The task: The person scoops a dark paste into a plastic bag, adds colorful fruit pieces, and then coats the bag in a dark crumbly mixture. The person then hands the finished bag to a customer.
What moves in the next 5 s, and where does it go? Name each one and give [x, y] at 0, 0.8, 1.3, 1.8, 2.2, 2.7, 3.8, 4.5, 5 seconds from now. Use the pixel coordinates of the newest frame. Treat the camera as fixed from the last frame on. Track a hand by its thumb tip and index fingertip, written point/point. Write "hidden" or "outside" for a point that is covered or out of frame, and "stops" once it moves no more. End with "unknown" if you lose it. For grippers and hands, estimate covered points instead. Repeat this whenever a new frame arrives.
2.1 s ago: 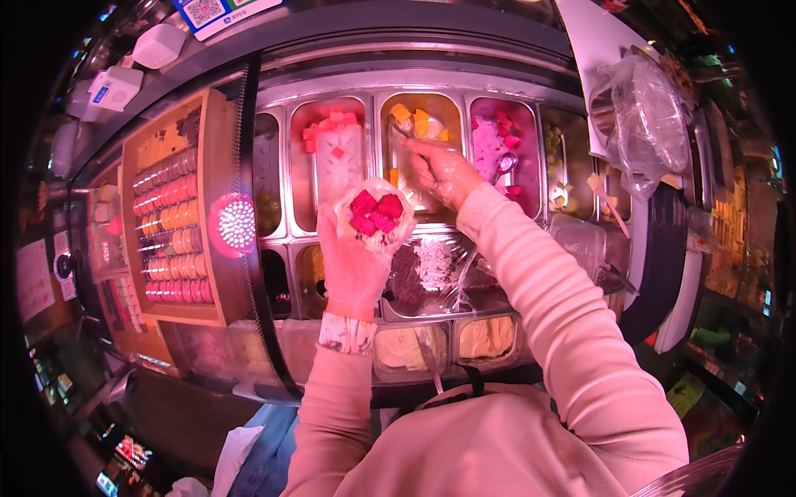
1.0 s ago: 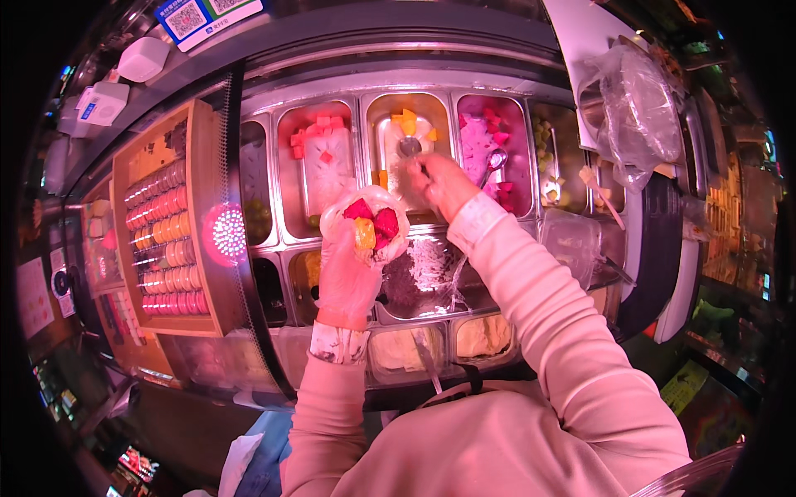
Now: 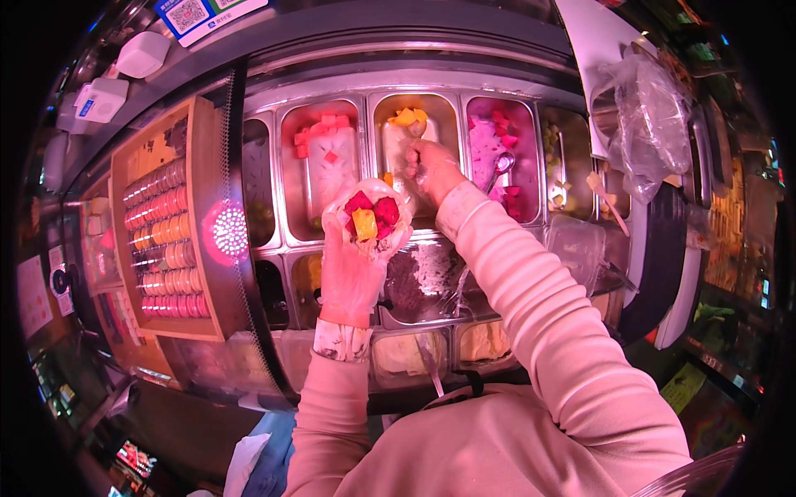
white dough wrapper with fruit filling: [372, 217] [394, 210] [386, 219] [328, 232] [332, 228] [333, 233] [343, 239] [424, 317] [473, 352]
metal mango spoon: [415, 134] [393, 185] [427, 140] [398, 164] stops
left hand: [319, 215]/[353, 187] [339, 176]/[390, 164] [325, 202]/[371, 180] [260, 231]/[308, 195] [272, 228]/[315, 191] [266, 239]/[310, 199] [273, 238]/[326, 200] [346, 286]/[416, 257] [434, 325]/[477, 291]
right hand: [407, 140]/[407, 144] [443, 222]/[424, 175] [432, 156]/[439, 154] [397, 118]/[407, 118] [394, 121]/[402, 117] [392, 185]/[388, 167] [387, 189]/[386, 178] [435, 345]/[421, 293] [473, 370]/[468, 351]

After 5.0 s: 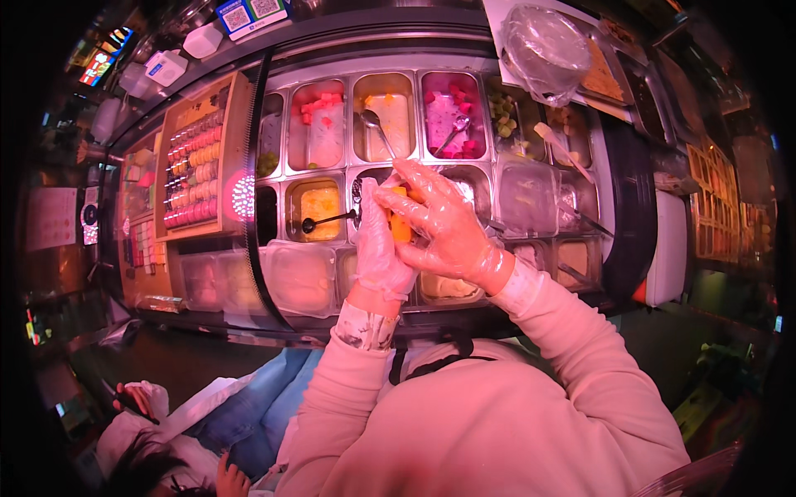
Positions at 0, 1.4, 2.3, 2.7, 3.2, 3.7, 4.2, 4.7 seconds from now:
white dough wrapper with fruit filling: [399, 214] [415, 238] [399, 181] [405, 181] [403, 177] [406, 166] [414, 139] [428, 138]
metal dragon fruit spoon: [454, 132] [454, 132] [446, 138] [443, 120] [450, 109] [449, 115] [458, 105] [454, 108]
left hand: [366, 184]/[404, 168] [365, 222]/[394, 201] [355, 160]/[381, 155] [360, 162]/[388, 156] [362, 157]/[385, 151] [363, 150]/[388, 143] [377, 118]/[400, 118] [389, 118]/[413, 118]
right hand: [403, 237]/[381, 187] [469, 155]/[461, 152] [444, 121]/[448, 128] [439, 109]/[437, 113] [440, 119]/[438, 123] [442, 109]/[440, 114] [456, 113]/[454, 120] [473, 134]/[478, 136]

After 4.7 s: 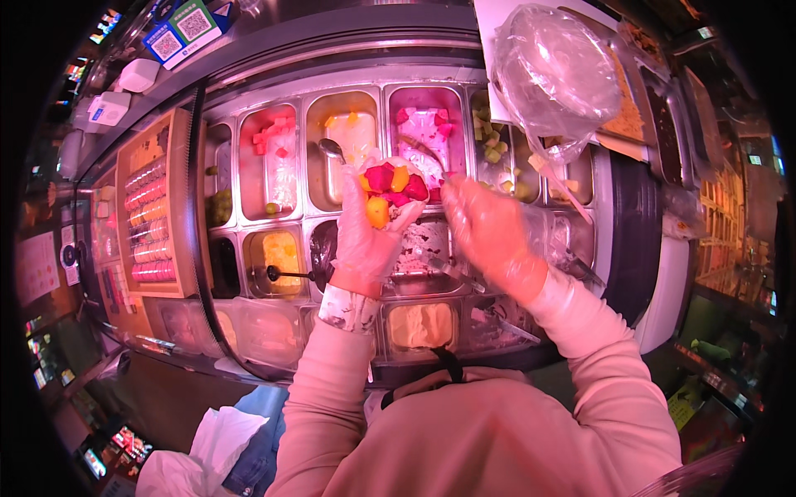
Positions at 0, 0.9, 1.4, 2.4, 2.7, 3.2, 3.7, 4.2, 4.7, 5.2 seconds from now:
white dough wrapper with fruit filling: [392, 190] [389, 204] [415, 229] [425, 273] [427, 275] [436, 275] [423, 304] [420, 273] [378, 280] [354, 295]
left hand: [341, 171]/[375, 159] [351, 166]/[381, 156] [378, 215]/[390, 186] [398, 272]/[394, 230] [397, 252]/[415, 219] [399, 243]/[424, 212] [388, 251]/[418, 221] [377, 293]/[403, 229] [393, 317]/[365, 239] [367, 321]/[329, 260]
right hand: [447, 192]/[455, 193] [385, 182]/[380, 175] [435, 196]/[424, 205] [473, 202]/[467, 185] [443, 218]/[430, 202] [454, 224]/[444, 209] [426, 286]/[404, 270] [414, 343]/[394, 315] [445, 410]/[436, 403] [400, 317]/[401, 294]

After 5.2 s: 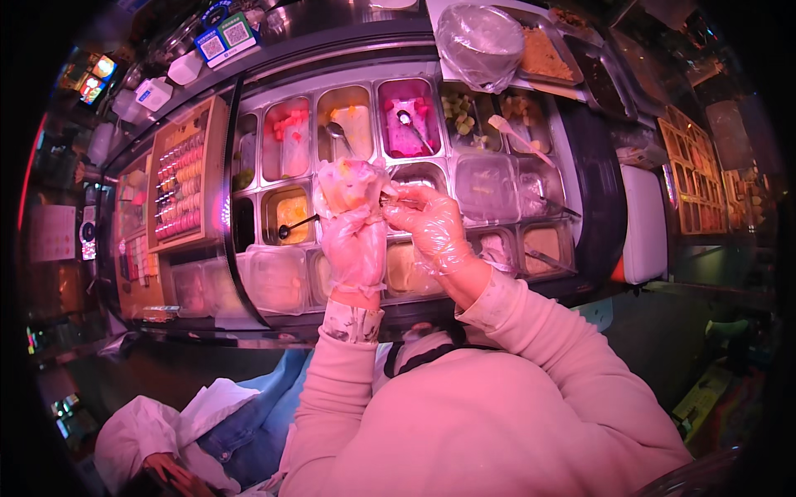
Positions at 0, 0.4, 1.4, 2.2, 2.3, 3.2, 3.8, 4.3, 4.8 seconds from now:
white dough wrapper with fruit filling: [351, 189] [345, 203] [348, 219] [383, 254] [384, 255] [404, 309] [406, 281] [407, 248] [389, 238]
left hand: [360, 207]/[334, 168] [353, 218]/[334, 187] [362, 245]/[318, 200] [386, 284]/[360, 228] [390, 286]/[364, 227] [399, 278]/[419, 269] [395, 247]/[411, 253] [404, 221]/[413, 208] [370, 220]/[397, 211]
right hand: [387, 204]/[386, 190] [412, 200]/[414, 190] [419, 204]/[418, 195] [351, 226]/[343, 218] [333, 201]/[322, 197] [416, 288]/[393, 285] [401, 254]/[396, 249] [394, 194]/[386, 194] [419, 234]/[401, 230]

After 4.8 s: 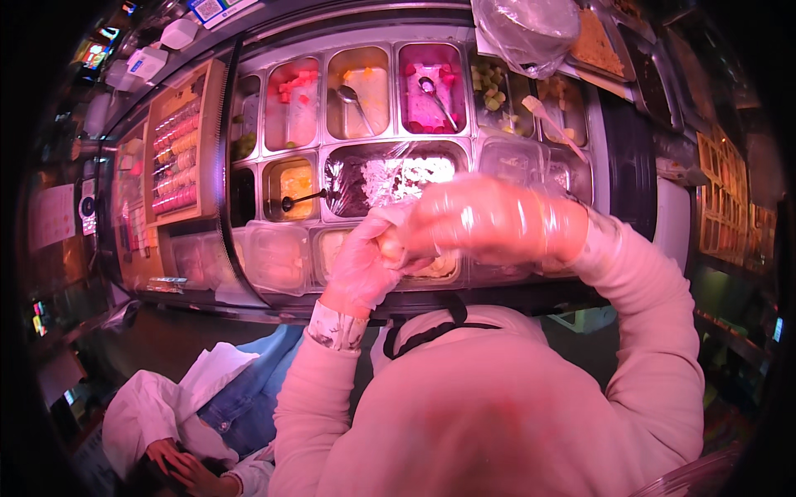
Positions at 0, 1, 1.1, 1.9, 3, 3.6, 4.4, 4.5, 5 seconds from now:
white dough wrapper with fruit filling: [398, 242] [437, 247] [438, 247] [426, 265] [503, 263] [485, 276] [495, 366] [497, 371] [476, 314]
left hand: [379, 213]/[410, 204] [452, 231]/[430, 203] [423, 227]/[409, 195] [438, 266]/[409, 235] [520, 260]/[495, 227] [427, 248]/[476, 226] [364, 313]/[505, 329] [355, 333]/[518, 333] [344, 381]/[492, 251]
right hand: [434, 250]/[413, 245] [481, 201]/[419, 201] [484, 200]/[419, 199] [444, 251]/[450, 241] [538, 246]/[535, 232] [537, 233]/[529, 220] [464, 428]/[432, 422] [450, 437]/[426, 410] [460, 382]/[433, 362]

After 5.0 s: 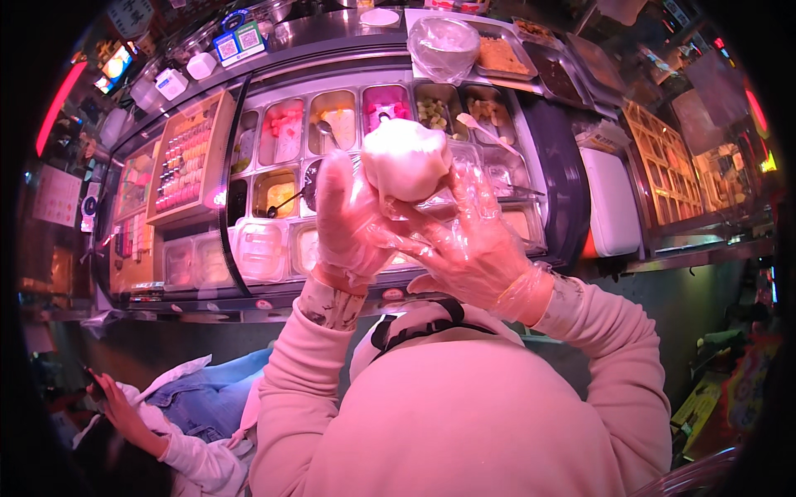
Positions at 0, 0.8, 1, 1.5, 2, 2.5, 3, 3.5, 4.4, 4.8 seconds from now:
white dough wrapper with fruit filling: [405, 160] [434, 259] [427, 254] [413, 232] [436, 223] [424, 217] [413, 201] [399, 209] [418, 196] [406, 184]
left hand: [316, 158]/[411, 131] [433, 222]/[459, 239] [439, 228]/[453, 239] [421, 212]/[437, 215] [412, 207]/[446, 197] [387, 183]/[427, 182] [344, 158]/[396, 152] [367, 178]/[409, 177] [388, 169]/[410, 168] [375, 171]/[393, 160]
right hand: [421, 289]/[385, 229] [435, 239]/[421, 231] [421, 229]/[412, 224] [429, 185]/[417, 186] [445, 177]/[439, 171] [449, 180]/[446, 170] [448, 164]/[439, 157] [445, 167]/[440, 160] [445, 175]/[437, 161] [423, 187]/[417, 162]

